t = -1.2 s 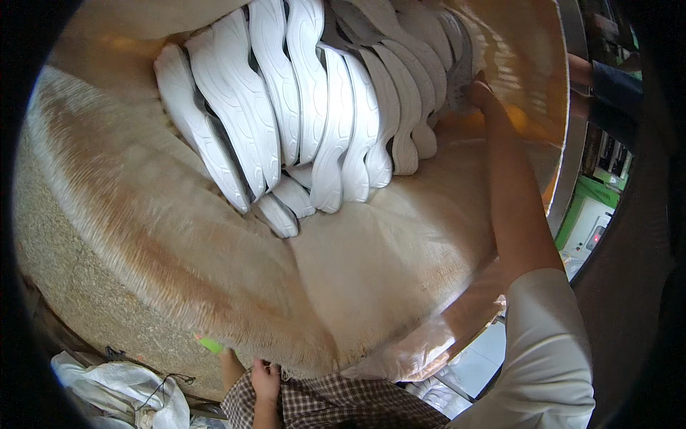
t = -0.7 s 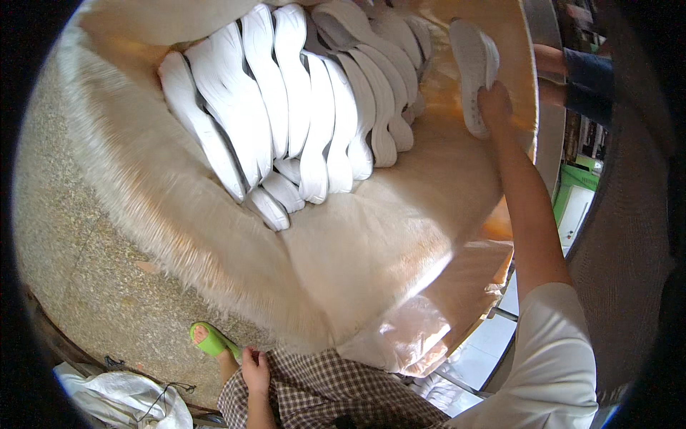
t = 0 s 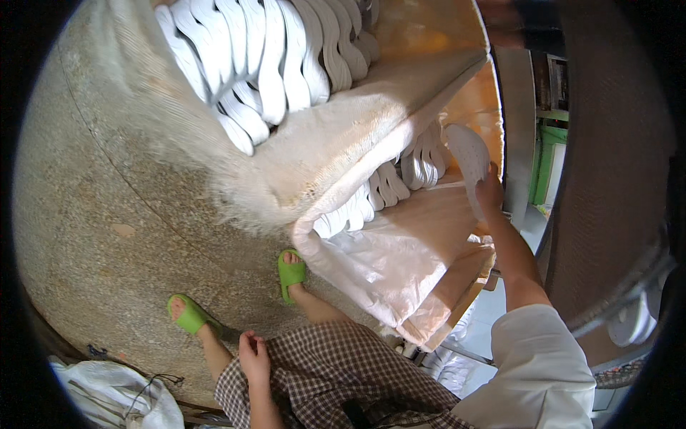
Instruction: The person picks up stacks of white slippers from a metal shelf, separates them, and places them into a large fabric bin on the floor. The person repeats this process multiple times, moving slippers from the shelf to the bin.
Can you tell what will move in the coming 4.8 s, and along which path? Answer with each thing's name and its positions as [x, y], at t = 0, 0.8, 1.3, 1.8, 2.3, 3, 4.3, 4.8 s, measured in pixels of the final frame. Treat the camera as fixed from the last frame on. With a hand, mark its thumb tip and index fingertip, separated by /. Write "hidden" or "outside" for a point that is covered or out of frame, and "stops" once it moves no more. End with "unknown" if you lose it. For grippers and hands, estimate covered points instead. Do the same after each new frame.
single white slipper sole: [469, 164] [446, 126] [440, 125] [436, 126] [432, 127] [446, 136] stops
left hand: [258, 340]/[253, 335] [286, 337]/[283, 338] [289, 332]/[286, 333] [289, 329]/[286, 330] [287, 331]/[285, 333] [277, 343]/[276, 343] [296, 74]/[266, 88] [311, 78]/[293, 82]
right hand: [482, 180]/[491, 163] [457, 142]/[465, 127] [449, 137]/[455, 123] [442, 132]/[443, 120] [438, 129]/[439, 118] [373, 177]/[387, 156] [328, 72]/[351, 52] [333, 61]/[359, 33]

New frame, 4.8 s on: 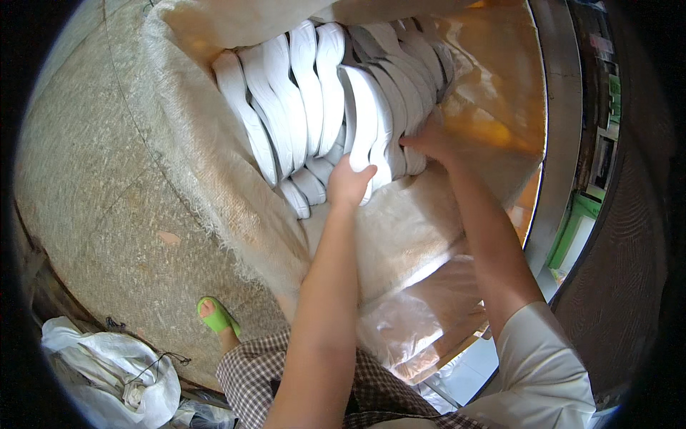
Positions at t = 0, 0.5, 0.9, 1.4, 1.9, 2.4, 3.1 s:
stack of white slipper soles: [384, 121] [512, 200] [427, 327] [371, 281] [369, 284] [377, 277] hidden
left hand: [376, 166]/[358, 158] [457, 326]/[436, 292] [420, 371]/[406, 354] [397, 325]/[374, 311] [384, 374]/[374, 360] [365, 386]/[354, 372] [278, 385]/[259, 375]
right hand: [399, 141]/[429, 109] [506, 257]/[548, 197] [449, 337]/[464, 304] [381, 293]/[402, 261] [361, 306]/[388, 277] [362, 308]/[383, 284] [274, 150]/[321, 102]

